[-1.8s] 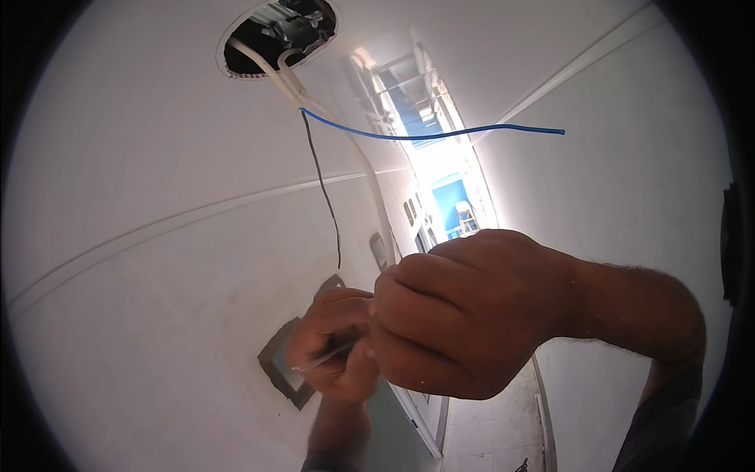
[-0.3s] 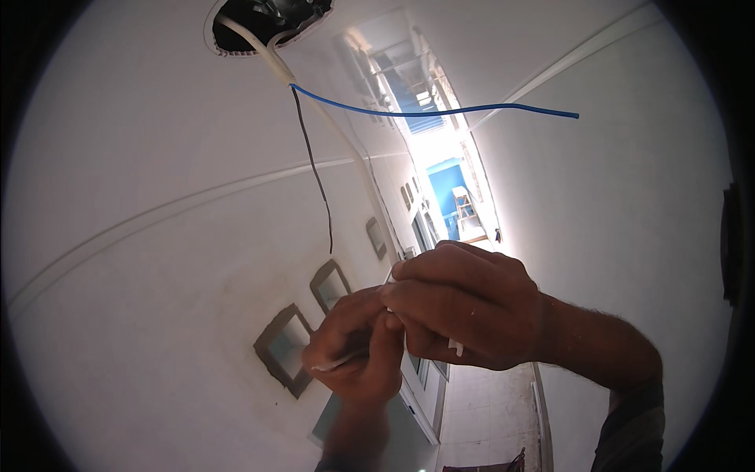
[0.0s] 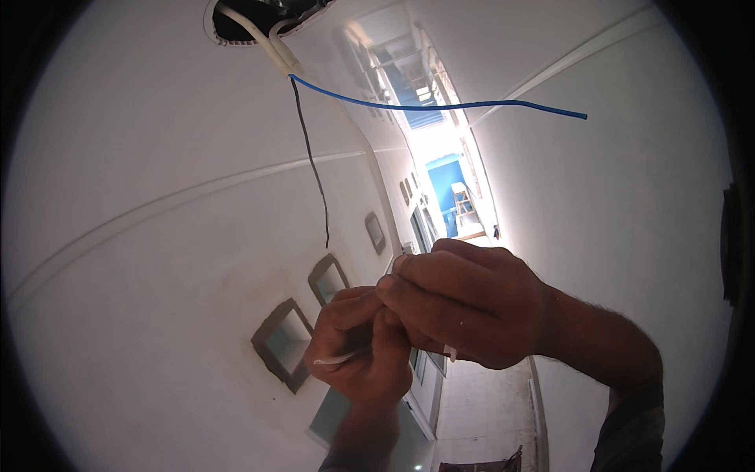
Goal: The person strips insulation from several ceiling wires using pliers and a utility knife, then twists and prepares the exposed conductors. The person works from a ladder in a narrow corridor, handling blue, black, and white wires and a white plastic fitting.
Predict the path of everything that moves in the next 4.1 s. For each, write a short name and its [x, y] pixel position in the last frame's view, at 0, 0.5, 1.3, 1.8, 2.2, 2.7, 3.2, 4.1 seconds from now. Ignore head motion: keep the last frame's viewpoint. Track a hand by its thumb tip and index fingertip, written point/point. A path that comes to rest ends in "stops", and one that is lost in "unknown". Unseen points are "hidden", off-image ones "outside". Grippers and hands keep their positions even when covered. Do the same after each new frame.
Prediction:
white cable with blue and black cores: [368, 168] [409, 152] [429, 150] [438, 142] [413, 158] [435, 159] [440, 154] [415, 162]
white cable sheath strips: [333, 359] [382, 335] [422, 285] [421, 239] [417, 237] [417, 245] [432, 259] [422, 284]
white cable sheath scraps: [451, 353] [524, 336] [547, 293] [533, 255] [520, 265] [532, 277] [529, 281] [576, 174]
left hand: [386, 308]/[382, 296] [440, 293]/[433, 283] [467, 264]/[477, 249] [471, 218]/[472, 218] [459, 202]/[460, 234] [474, 214]/[464, 235] [485, 238]/[479, 237] [457, 262]/[453, 260]
right hand: [410, 324]/[398, 292] [461, 309]/[455, 275] [486, 273]/[486, 256] [483, 257]/[487, 239] [480, 252]/[480, 243] [495, 250]/[492, 238] [507, 252]/[498, 242] [544, 165]/[547, 164]

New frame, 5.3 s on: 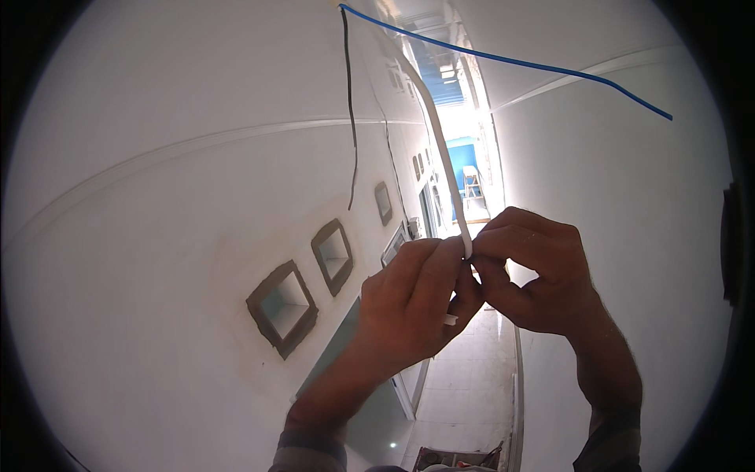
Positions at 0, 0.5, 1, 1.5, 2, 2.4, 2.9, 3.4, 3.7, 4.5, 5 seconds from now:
white cable with blue and black cores: [439, 136] [457, 129] [463, 110] [493, 120] [463, 123] [434, 127] [399, 133] [404, 113] [390, 113] [397, 103] [396, 61]
white cable sheath strips: [449, 320] [423, 306] [402, 294] [408, 282] [415, 267] [422, 250] [405, 292] [392, 300] hidden hidden hidden
left hand: [461, 265]/[465, 243] [482, 266]/[470, 241] [486, 248]/[475, 229] [505, 242]/[490, 228] [476, 218]/[454, 180] [464, 189]/[441, 143] [447, 252]/[438, 213] [437, 238]/[431, 200] [438, 249]/[430, 236] [315, 194]/[310, 194] [271, 169]/[262, 172]
right hand: [478, 263]/[478, 256] [502, 239]/[494, 233] [508, 223]/[517, 230] [518, 225]/[539, 229] [479, 204]/[495, 193] [455, 210]/[462, 182] [466, 261]/[468, 243] [459, 252]/[474, 244] [451, 251]/[473, 252] [524, 116]/[536, 117] [544, 35]/[553, 37]

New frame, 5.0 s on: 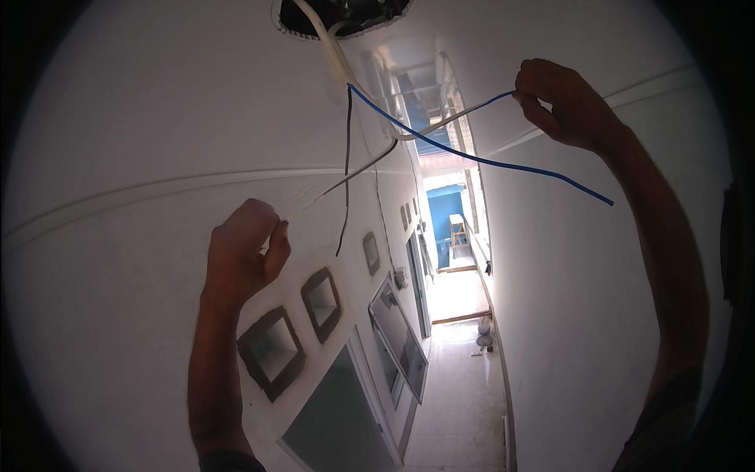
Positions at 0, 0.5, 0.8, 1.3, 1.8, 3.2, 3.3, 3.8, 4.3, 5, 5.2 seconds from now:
white cable with blue and black cores: [393, 133] [377, 159] [385, 132] [365, 155] [356, 111] [355, 104] [353, 100] [353, 96] [354, 99] [353, 98] [348, 103]
white cable sheath strips: hidden hidden hidden [319, 192] [287, 165] [305, 123] [301, 118] [286, 121] [285, 117] [285, 113] [263, 144]
left hand: [278, 226]/[271, 229] [468, 282]/[455, 273] [381, 301]/[371, 279] [376, 184]/[367, 197] [321, 151]/[317, 162] [362, 120]/[364, 129] [359, 125]/[358, 126] [334, 124]/[336, 124] [336, 95]/[348, 107] [311, 105]/[309, 115] [282, 139]/[281, 153]
right hand: [524, 103]/[531, 106] [390, 328]/[413, 333] [475, 184]/[476, 224] [378, 185]/[386, 198] [412, 90]/[414, 90] [370, 133]/[369, 141] [379, 121]/[371, 135] [395, 90]/[399, 94] [389, 112]/[398, 117] [383, 112]/[391, 117] [381, 108]/[393, 121]

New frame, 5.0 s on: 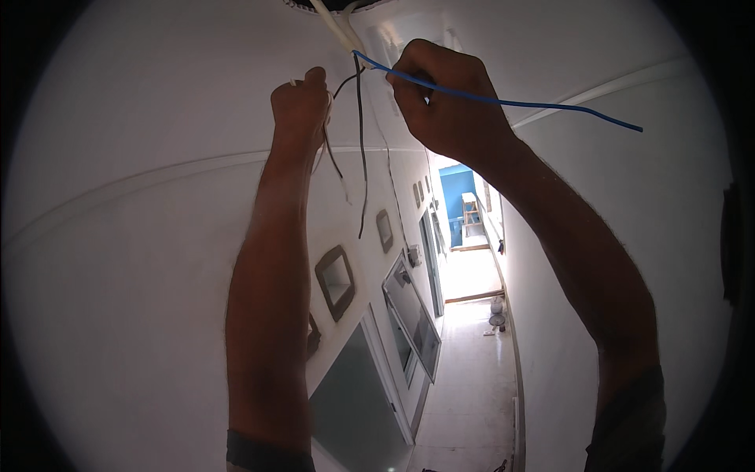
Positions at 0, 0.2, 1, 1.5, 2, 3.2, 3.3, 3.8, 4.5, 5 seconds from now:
white cable with blue and black cores: [365, 67] [357, 72] [364, 70] [362, 60] hidden [342, 74] [342, 75] [341, 74] [297, 55] [297, 55]
white cable sheath strips: [294, 85] [272, 118] [299, 277] [319, 171] [319, 162] [338, 137] [331, 144] [339, 141] [462, 430] [511, 434]
thin white sheath strip: hidden [406, 75] [486, 135] [470, 131] [448, 133] [407, 178] [405, 169] [534, 422] [479, 445] hidden
left hand: [321, 76]/[319, 86] [292, 112]/[291, 126] [287, 265]/[288, 274] [339, 70]/[343, 88] [353, 77]/[344, 83] [346, 74]/[351, 82] [339, 68]/[351, 80] [340, 67]/[350, 85] [442, 380]/[452, 397] [505, 393]/[510, 410]
right hand: [397, 79]/[406, 83] [395, 75]/[407, 88] [401, 66]/[406, 83] [388, 68]/[380, 74] [363, 51]/[370, 55] [374, 174]/[384, 164] [412, 223]/[428, 216] [503, 383]/[510, 380] [479, 430]/[480, 430] [513, 431]/[515, 432]

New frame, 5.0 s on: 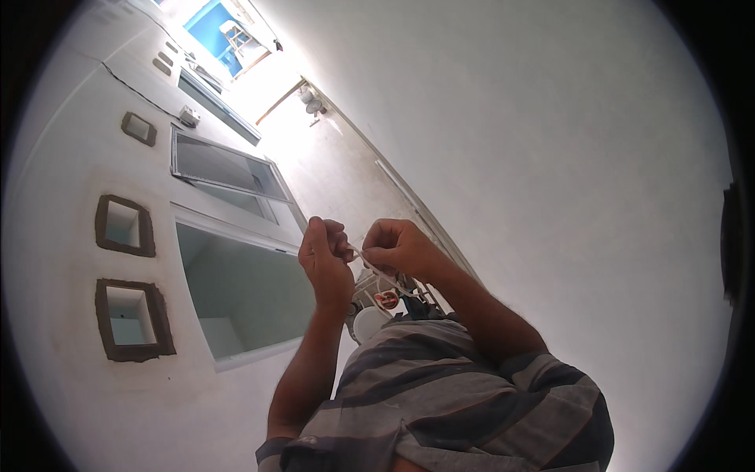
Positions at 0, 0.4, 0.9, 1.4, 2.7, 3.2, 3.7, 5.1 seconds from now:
white cable sheath strips: [363, 262] [379, 263] hidden hidden hidden hidden hidden hidden
left hand: [310, 219]/[337, 232] [335, 209]/[359, 226] [331, 270]/[331, 270] [348, 395]/[347, 393] [323, 395]/[326, 393] [311, 361]/[312, 360] [213, 298]/[215, 295] unknown
right hand: [364, 255]/[368, 253] [380, 255]/[381, 253] [440, 236]/[447, 232] [430, 303]/[438, 294] [421, 304]/[421, 305] [415, 310]/[421, 302] [425, 270]/[431, 265] unknown

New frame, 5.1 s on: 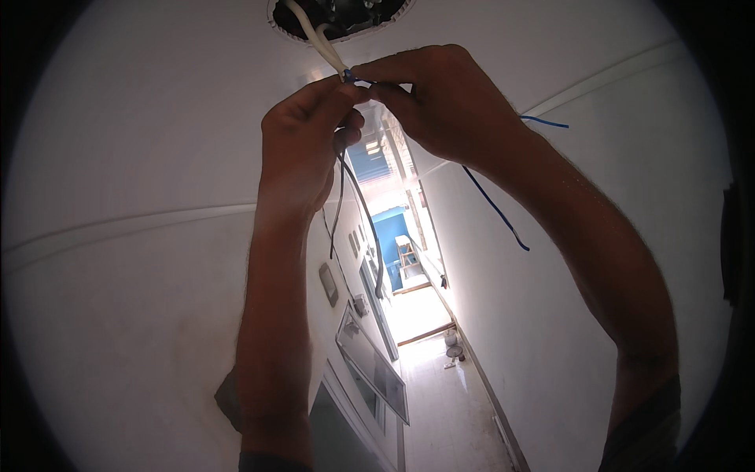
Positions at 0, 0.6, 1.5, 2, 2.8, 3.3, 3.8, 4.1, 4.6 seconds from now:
white cable with blue and black cores: [347, 76] [343, 66] [345, 56] [347, 55] [351, 68] [346, 66] [333, 67] [331, 68] [335, 63]
white cable with blue and black wire ends: [341, 72] [339, 58] [332, 58] [335, 56] [346, 74] [338, 69] [327, 73] stops
left hand: [347, 87]/[358, 85] [338, 80]/[355, 78] [340, 66]/[352, 78] [335, 65]/[348, 83] [324, 92]/[350, 87] [346, 110]/[356, 100] [318, 139]/[353, 122] [330, 143]/[335, 131] [332, 150]/[358, 140]
right hand: [382, 93]/[366, 82] [362, 64]/[359, 59] [366, 87]/[364, 91] [406, 135]/[401, 124] [352, 77]/[352, 87] [343, 77]/[358, 83] [328, 82]/[336, 86] [327, 86]/[337, 95] [328, 77]/[335, 84]

